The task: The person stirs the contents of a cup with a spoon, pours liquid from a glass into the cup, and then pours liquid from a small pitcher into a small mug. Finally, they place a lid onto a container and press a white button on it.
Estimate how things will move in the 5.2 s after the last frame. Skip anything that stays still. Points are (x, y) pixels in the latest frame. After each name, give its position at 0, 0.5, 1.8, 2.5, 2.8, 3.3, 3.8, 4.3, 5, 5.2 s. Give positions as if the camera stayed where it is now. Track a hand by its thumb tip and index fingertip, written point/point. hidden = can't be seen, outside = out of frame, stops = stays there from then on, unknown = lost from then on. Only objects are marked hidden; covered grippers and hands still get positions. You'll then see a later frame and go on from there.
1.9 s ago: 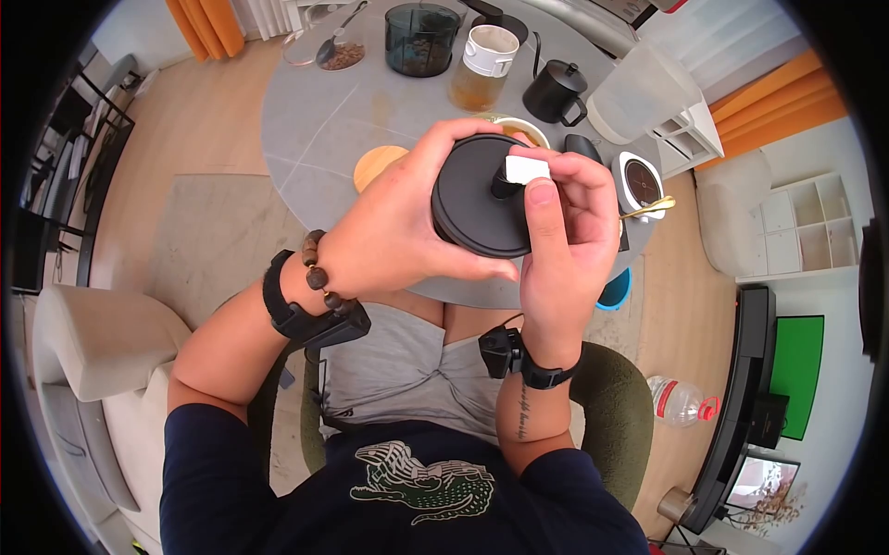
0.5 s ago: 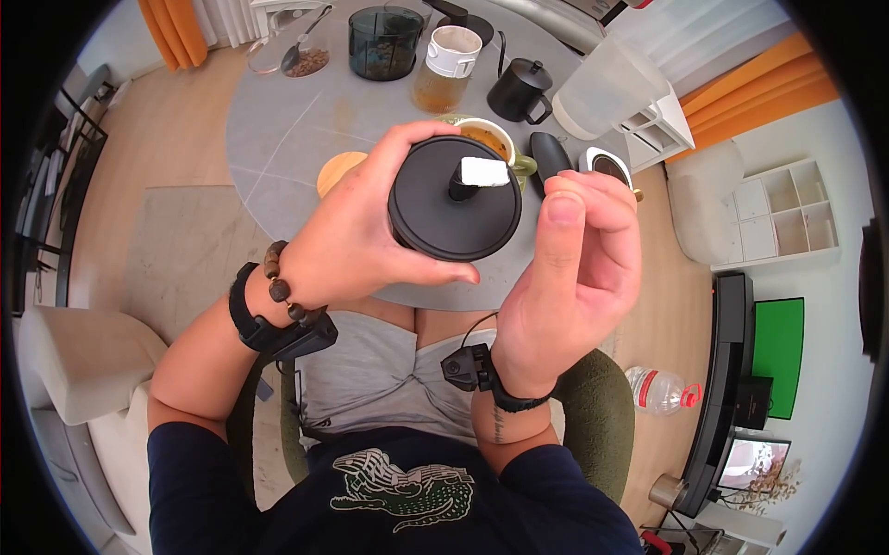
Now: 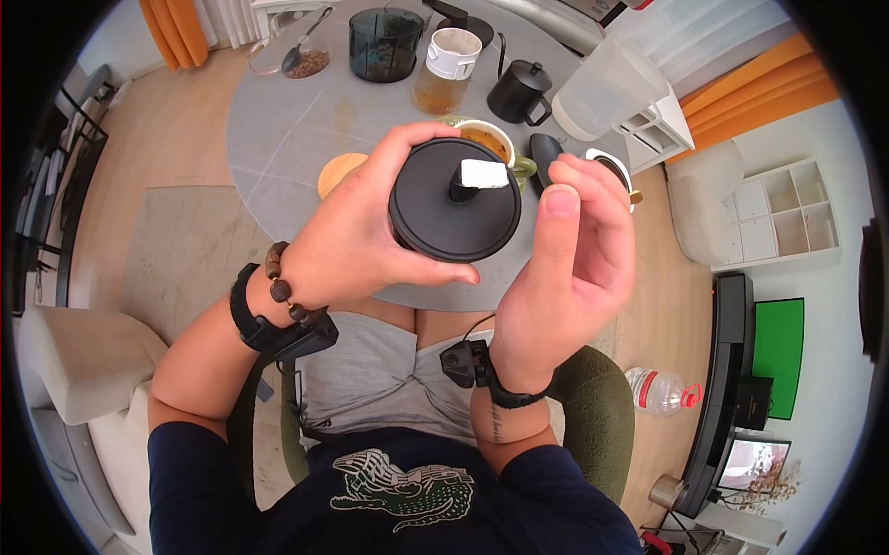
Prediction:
right hand: (535, 190)/(549, 169) (552, 201)/(548, 170) (496, 189)/(540, 149) (507, 222)/(551, 193) (499, 241)/(545, 207) (425, 235)/(507, 150) (409, 211)/(463, 143) (425, 153)/(444, 90) (435, 155)/(458, 76) (429, 166)/(455, 68)

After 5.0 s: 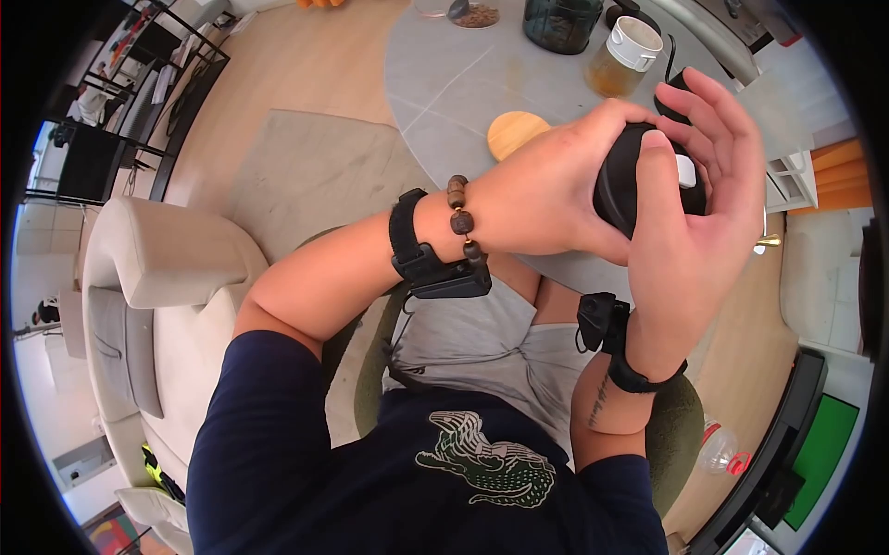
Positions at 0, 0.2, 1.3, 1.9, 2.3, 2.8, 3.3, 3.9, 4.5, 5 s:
left hand: (637, 248)/(659, 124) (634, 250)/(657, 124) (637, 241)/(659, 126) (634, 259)/(662, 129) (640, 274)/(663, 127) (641, 274)/(657, 123) (635, 276)/(657, 124) (636, 253)/(658, 122) (633, 257)/(661, 125) (635, 248)/(657, 126)
right hand: (657, 139)/(688, 74) (660, 148)/(698, 68) (651, 139)/(680, 61) (674, 178)/(717, 85) (692, 195)/(734, 106) (701, 173)/(731, 141) (690, 216)/(739, 192) (632, 184)/(704, 127) (664, 215)/(738, 167) (628, 158)/(708, 113)

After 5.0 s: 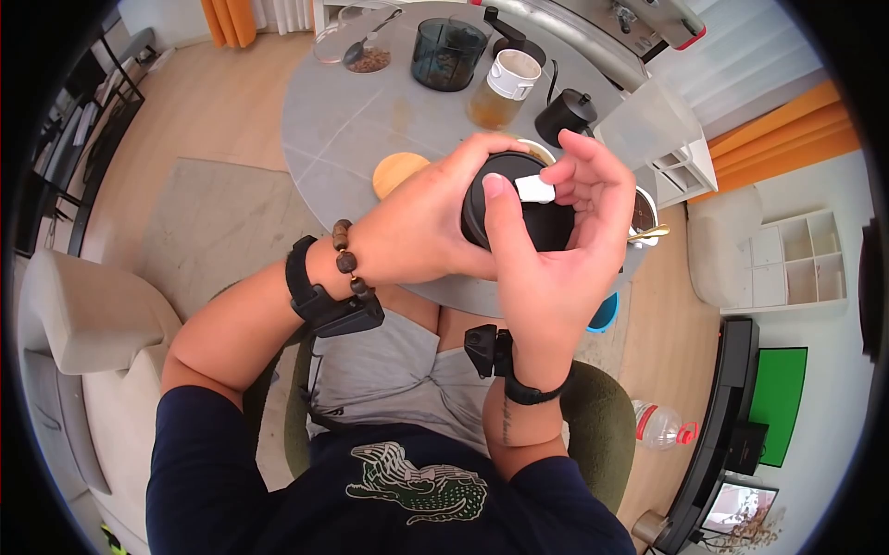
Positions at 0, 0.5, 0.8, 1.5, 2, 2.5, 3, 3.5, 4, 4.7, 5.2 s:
left hand: (512, 262)/(523, 150) (510, 265)/(525, 145) (514, 279)/(525, 148) (517, 283)/(523, 149) (515, 284)/(522, 150) (517, 275)/(526, 143) (511, 264)/(521, 145) (512, 277)/(526, 150) (512, 275)/(528, 148) (512, 286)/(520, 147) (522, 280)/(524, 148)
right hand: (490, 185)/(563, 132) (515, 179)/(564, 119) (547, 201)/(585, 135) (551, 210)/(578, 159) (563, 196)/(563, 149) (539, 195)/(592, 165) (490, 201)/(529, 154) (496, 198)/(524, 170) (507, 214)/(560, 132) (549, 197)/(563, 143) (560, 173)/(575, 143)

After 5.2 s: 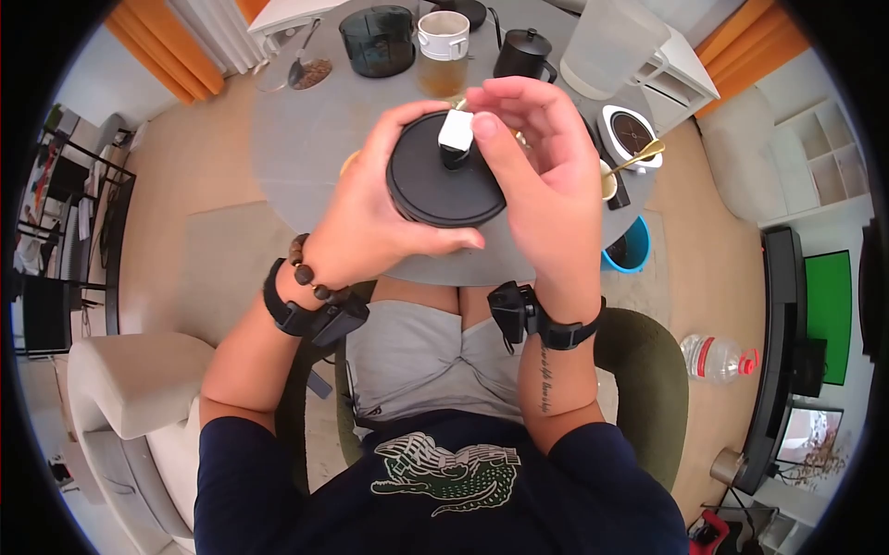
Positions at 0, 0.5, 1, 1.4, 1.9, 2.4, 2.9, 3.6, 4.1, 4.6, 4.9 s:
black lidded container with white-topped knob: (447, 169) (448, 170) (445, 171) (442, 169) (439, 174) (431, 177) (443, 174) (431, 178) (421, 178) (405, 190) (395, 193)
left hand: (482, 245)/(445, 107) (470, 235)/(441, 112) (476, 246)/(434, 113) (468, 264)/(444, 101) (448, 249)/(443, 124) (437, 225)/(431, 122) (431, 219)/(429, 152) (401, 167)/(441, 89) (428, 181)/(424, 119) (437, 182)/(413, 107) (432, 176)/(416, 103)
right hand: (476, 118)/(488, 80) (432, 155)/(447, 114) (436, 161)/(404, 133) (416, 181)/(424, 69) (408, 206)/(427, 68) (396, 247)/(421, 72) (406, 237)/(425, 73) (392, 253)/(421, 63) (389, 260)/(414, 69) (390, 266)/(403, 50) (387, 266)/(396, 47)

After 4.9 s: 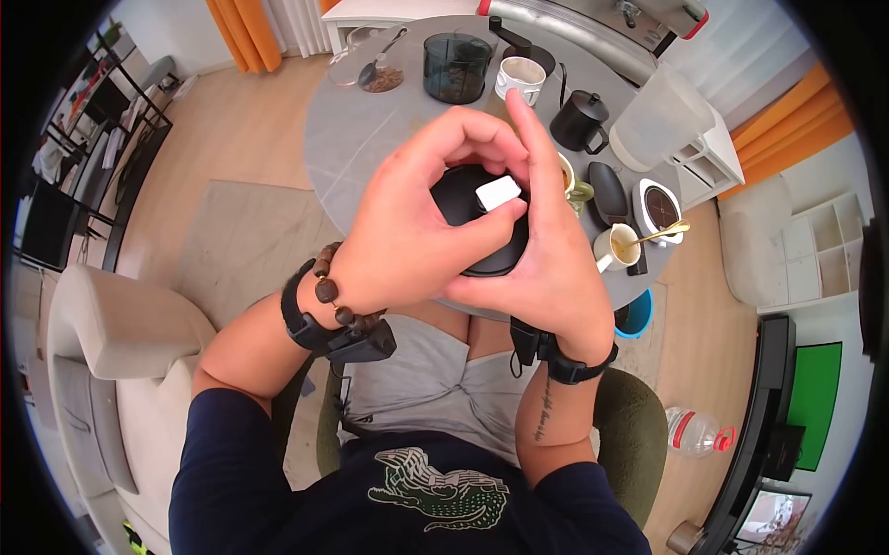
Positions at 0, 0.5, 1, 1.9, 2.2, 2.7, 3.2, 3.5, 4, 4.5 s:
left hand: (510, 213)/(517, 148) (482, 222)/(512, 141) (477, 218)/(506, 139) (485, 226)/(498, 140) (468, 227)/(496, 147) (485, 214)/(483, 156) (452, 230)/(519, 128) (456, 214)/(517, 136) (485, 229)/(509, 156) (500, 206)/(514, 134)
right hand: (445, 281)/(511, 92) (426, 294)/(508, 98) (425, 291)/(509, 98) (427, 291)/(508, 97) (427, 290)/(510, 98) (430, 253)/(519, 97) (422, 255)/(523, 100) (419, 258)/(521, 99) (420, 259)/(519, 98) (428, 257)/(520, 94)

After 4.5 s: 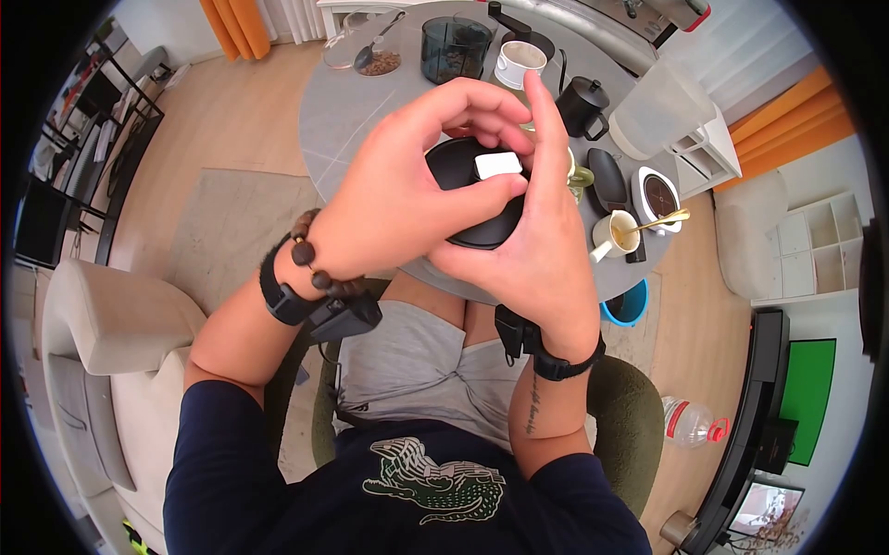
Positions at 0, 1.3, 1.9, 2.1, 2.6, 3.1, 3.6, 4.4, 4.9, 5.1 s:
left hand: (506, 187)/(522, 114) (485, 196)/(499, 119) (469, 192)/(478, 133) (477, 195)/(475, 147) (459, 205)/(517, 113) (461, 202)/(497, 143) (502, 185)/(493, 128) (469, 198)/(505, 110) (489, 198)/(472, 137) (486, 192)/(472, 128)
right hand: (429, 240)/(528, 73) (419, 247)/(525, 73) (421, 244)/(524, 76) (430, 238)/(521, 74) (422, 240)/(526, 74) (414, 249)/(520, 77) (433, 244)/(518, 71) (416, 252)/(524, 75) (425, 245)/(519, 72) (426, 245)/(517, 73)

